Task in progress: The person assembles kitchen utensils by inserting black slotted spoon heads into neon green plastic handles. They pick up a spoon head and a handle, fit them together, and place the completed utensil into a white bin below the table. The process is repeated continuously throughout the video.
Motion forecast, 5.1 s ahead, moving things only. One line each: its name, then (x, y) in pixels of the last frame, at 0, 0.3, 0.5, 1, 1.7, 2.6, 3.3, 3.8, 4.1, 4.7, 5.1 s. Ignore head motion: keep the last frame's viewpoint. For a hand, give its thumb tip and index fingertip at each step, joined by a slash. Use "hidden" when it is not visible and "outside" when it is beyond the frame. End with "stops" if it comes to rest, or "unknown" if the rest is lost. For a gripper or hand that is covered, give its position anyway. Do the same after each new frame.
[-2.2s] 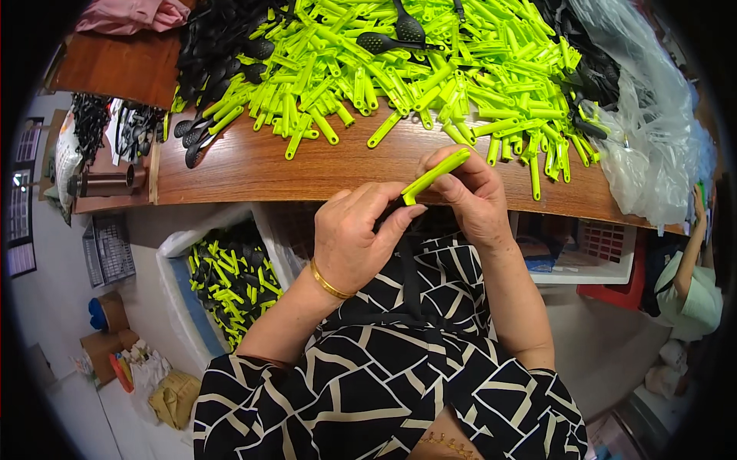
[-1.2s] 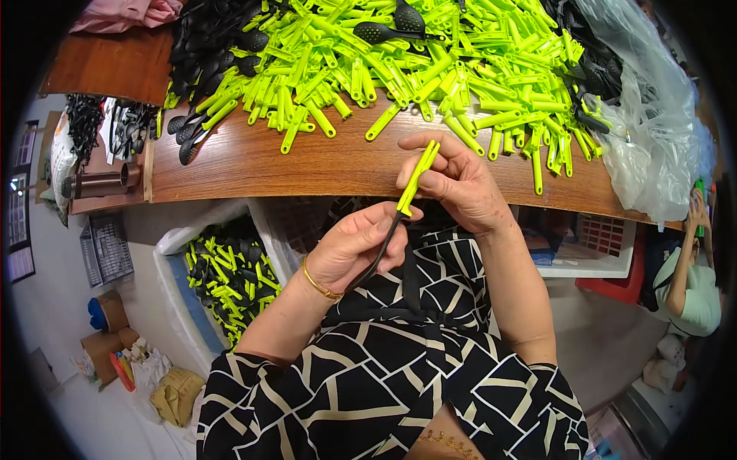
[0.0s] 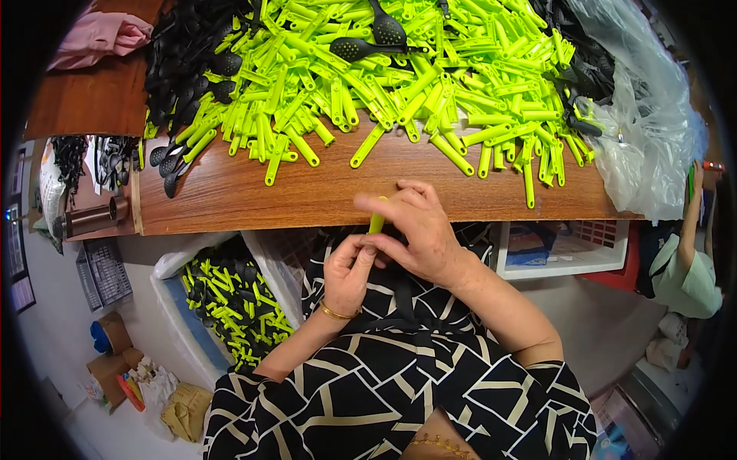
black slotted spoon with green handle: (373, 233) (365, 224) (363, 230) (373, 242) (245, 293) hidden hidden hidden hidden hidden hidden
black slotted spoon head: (362, 49) (362, 49) (362, 49) (362, 49) (362, 49) (362, 49) (362, 49) (371, 49) (323, 57) (349, 149) (377, 163)
neon green handle half: (367, 146) (367, 146) (367, 146) (367, 146) (364, 151) (396, 157) (407, 157) (423, 146) (399, 162) (404, 183) (404, 183)
left hand: (372, 246)/(380, 243) (364, 233)/(371, 231) (363, 236)/(370, 237) (374, 250)/(380, 236) (250, 303)/(247, 301) (205, 153)/(200, 145) (212, 153)/(203, 135) (392, 57)/(387, 48) (325, 64)/(323, 50) (351, 148)/(356, 131) (378, 165)/(386, 152)
right hand: (370, 241)/(360, 199) (363, 231)/(357, 186) (361, 237)/(353, 203) (375, 237)/(374, 216) (385, 150)/(367, 137) (397, 165)/(399, 123) (407, 158)/(412, 120) (414, 150)/(424, 114) (388, 172)/(388, 144) (440, 89)/(421, 75) (439, 120)/(435, 106)

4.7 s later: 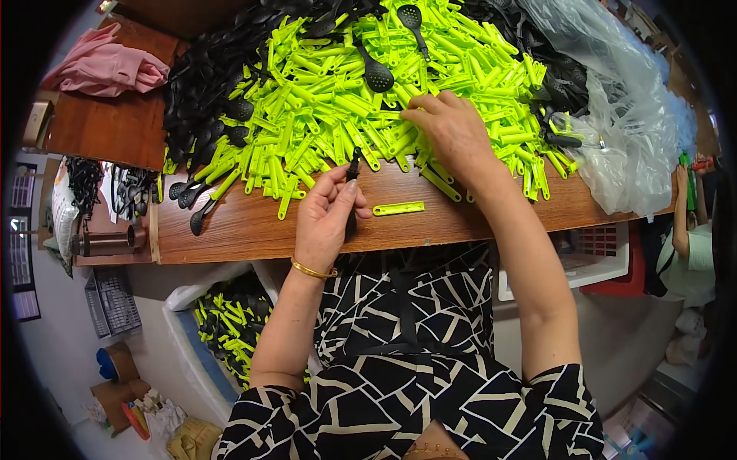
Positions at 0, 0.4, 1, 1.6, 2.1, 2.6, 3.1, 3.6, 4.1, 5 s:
black slotted spoon head: (351, 184) (375, 194) (398, 212) (388, 231) (380, 274) (371, 267) (373, 288) (378, 271) (378, 297) hidden
neon green handle half: (398, 208) (398, 208) (398, 208) (398, 208) (396, 210) (395, 211) (393, 212) (392, 220) (385, 233) hidden
neon green handle half: hidden (438, 137) (430, 193) (423, 201) (394, 239) (364, 230) (377, 244) (379, 223) (384, 234) hidden
left hand: (352, 183)/(357, 168) (377, 197)/(384, 185) (401, 222)/(406, 202) (395, 236)/(399, 215) (379, 277)/(400, 272) (377, 262)/(385, 257) (378, 278)/(377, 257) (386, 260)/(387, 240) (385, 260)/(390, 245) (284, 360)/(284, 363)
right hand: (428, 125)/(411, 115) (426, 153)/(422, 140) (423, 199)/(416, 176) (408, 217)/(417, 191) (390, 268)/(372, 223) (372, 252)/(366, 230) (408, 215)/(404, 197) (393, 231)/(391, 194) (391, 236)/(392, 205) (416, 203)/(410, 189)

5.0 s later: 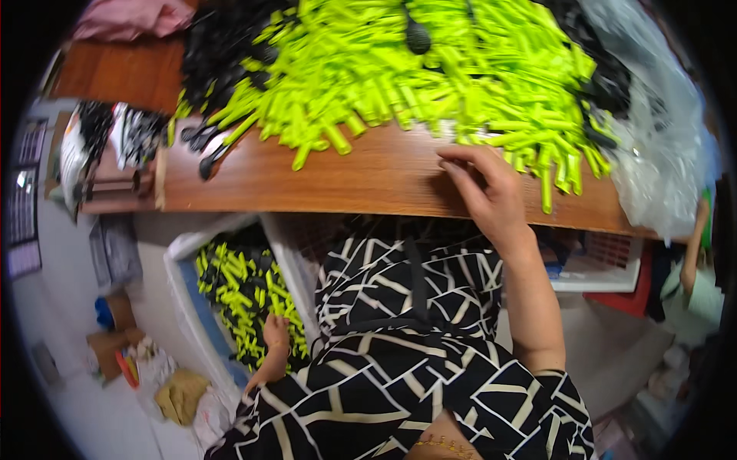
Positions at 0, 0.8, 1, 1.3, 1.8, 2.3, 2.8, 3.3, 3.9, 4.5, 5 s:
black slotted spoon with green handle: (225, 147) (225, 147) (225, 147) (228, 140) (240, 154) (336, 184) (371, 207) (396, 207) (409, 215) (397, 232) (395, 216)
neon green handle half: hidden hidden hidden hidden hidden (451, 111) (431, 155) (420, 174) (424, 186) (418, 207) (403, 189)
left hand: (281, 313)/(281, 317) (313, 344)/(311, 347) (269, 299)/(269, 304) (231, 145)/(226, 137) (242, 157)/(248, 153) (335, 175)/(351, 164) (375, 202)/(384, 187) (401, 209)/(404, 187) (414, 213)/(418, 198) (403, 228)/(401, 219) (399, 213)/(410, 219)
right hand: (451, 170)/(447, 154) (435, 196)/(425, 189) (435, 199)/(426, 191) (433, 196)/(426, 188) (469, 125)/(464, 113) (455, 117)/(449, 109) (433, 158)/(422, 142) (419, 182)/(413, 140) (424, 193)/(412, 156) (416, 217)/(409, 193) (398, 198)/(403, 167)

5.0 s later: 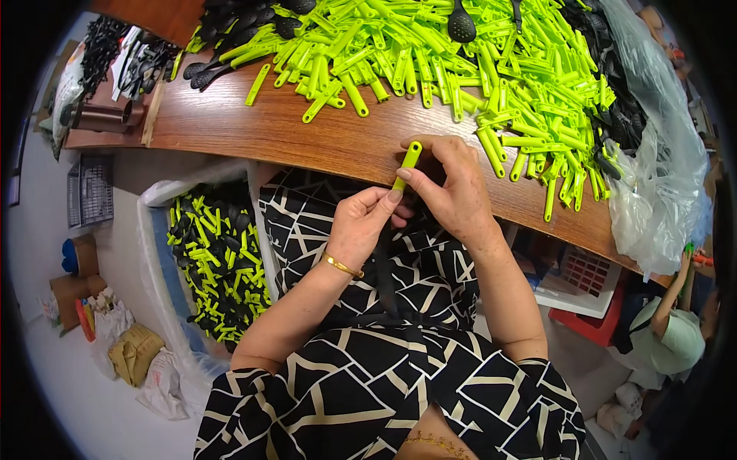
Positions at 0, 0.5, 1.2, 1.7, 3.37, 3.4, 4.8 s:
black slotted spoon with green handle: (396, 192) (396, 195) (362, 213) (252, 335) hidden hidden hidden
neon green handle half: (407, 167) (408, 174) (391, 208) (249, 328) hidden hidden hidden
black slotted spoon with green handle: (230, 66) (230, 66) (230, 66) (230, 66) (235, 87) (244, 93) hidden
left hand: (397, 192)/(406, 200) (397, 194)/(399, 194) (357, 216)/(359, 202) (253, 333)/(253, 337) (240, 76)/(248, 82) (245, 78)/(256, 87) (279, 314)/(277, 314)
right hand: (402, 175)/(412, 144) (404, 181)/(413, 155) (396, 218)/(401, 198) (386, 173)/(382, 160) (429, 143)/(426, 124) (432, 140)/(428, 122) (347, 111)/(359, 95)

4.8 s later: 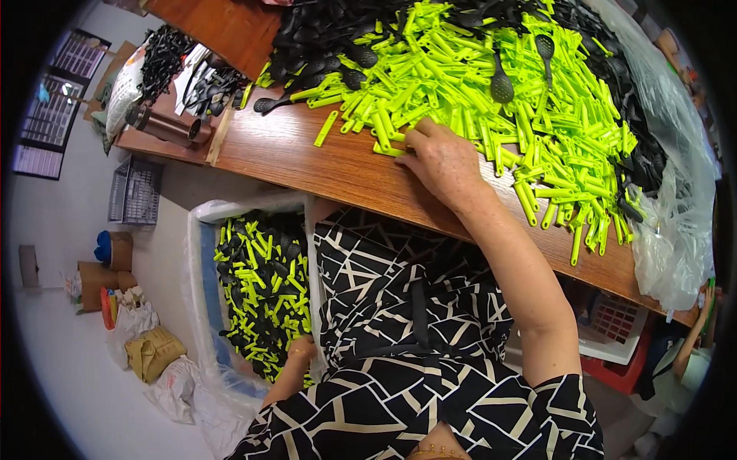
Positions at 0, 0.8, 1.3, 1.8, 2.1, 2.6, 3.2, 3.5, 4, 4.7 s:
black slotted spoon head: (501, 82) (506, 84) (499, 136) (508, 176) (504, 176) (504, 203) (433, 259) (438, 263) (434, 270) (444, 280)
neon green handle half: (393, 152) (434, 184) (548, 170) (553, 180) (554, 185) (521, 203) (453, 214) (453, 213) (450, 220) (467, 233)
neon green handle half: hidden hidden hidden hidden hidden hidden hidden (467, 207) (488, 212) (473, 231)
left hand: (311, 343)/(310, 342) (512, 74)/(489, 70) (485, 146)/(492, 127) (491, 179)/(503, 163) (485, 181)/(500, 165) (482, 209)/(500, 194) (439, 243)/(445, 237) (444, 246)/(448, 243) (440, 253)/(445, 238) (460, 256)/(463, 243)
right hand: (405, 161)/(417, 147) (446, 187)/(453, 181) (545, 180)/(551, 172) (545, 186)/(551, 181) (544, 191)/(550, 183) (533, 209)/(523, 193) (458, 232)/(454, 223) (447, 229)/(454, 184) (470, 221)/(473, 192) (478, 217)/(473, 205)

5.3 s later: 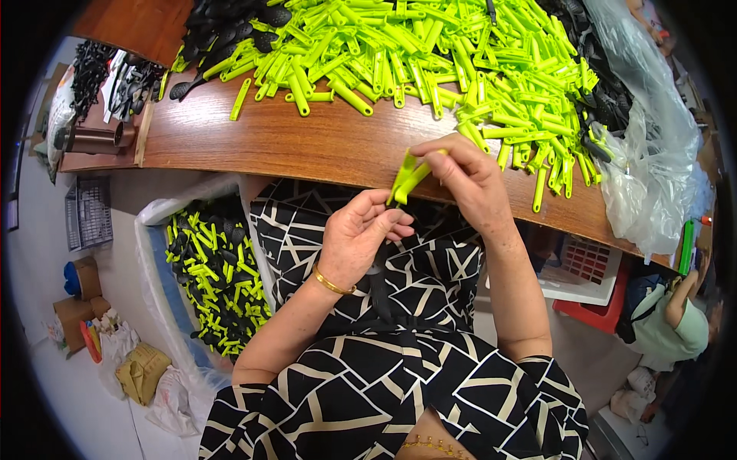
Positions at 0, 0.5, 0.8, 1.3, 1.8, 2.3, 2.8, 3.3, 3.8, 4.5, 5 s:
black slotted spoon head: (381, 236) (374, 233) (367, 242) (372, 238) (362, 224) (369, 233) (363, 225) (369, 224) (378, 218) (379, 226) (364, 219)
neon green handle half: (402, 175) (383, 169) (379, 177) (390, 170) (354, 156) (362, 160) (370, 165) (378, 167) (380, 154) (395, 170) (403, 202)
neon green handle half: (418, 176) (430, 146) (379, 180) (392, 170) (442, 129) stops
neon green handle half: hidden hidden hidden hidden hidden hidden hidden (493, 94) (448, 93) (397, 167) (404, 199)
left hand: (395, 210)/(398, 196) (370, 200)/(388, 189) (359, 199)/(395, 194) (374, 204)/(403, 189) (357, 191)/(369, 174) (357, 199)/(371, 179) (365, 201)/(370, 181) (372, 199)/(373, 183) (384, 192)/(384, 173) (392, 200)/(395, 184) (386, 219)/(387, 193)
right hand: (428, 158)/(418, 155) (430, 147)/(434, 119) (387, 216)/(384, 141) (390, 203)/(383, 126) (427, 99)/(427, 87) (463, 90)/(458, 76) (478, 99)/(477, 74) (487, 95)/(485, 84) (442, 105)/(450, 86) (398, 174)/(399, 134) (405, 209)/(397, 198)

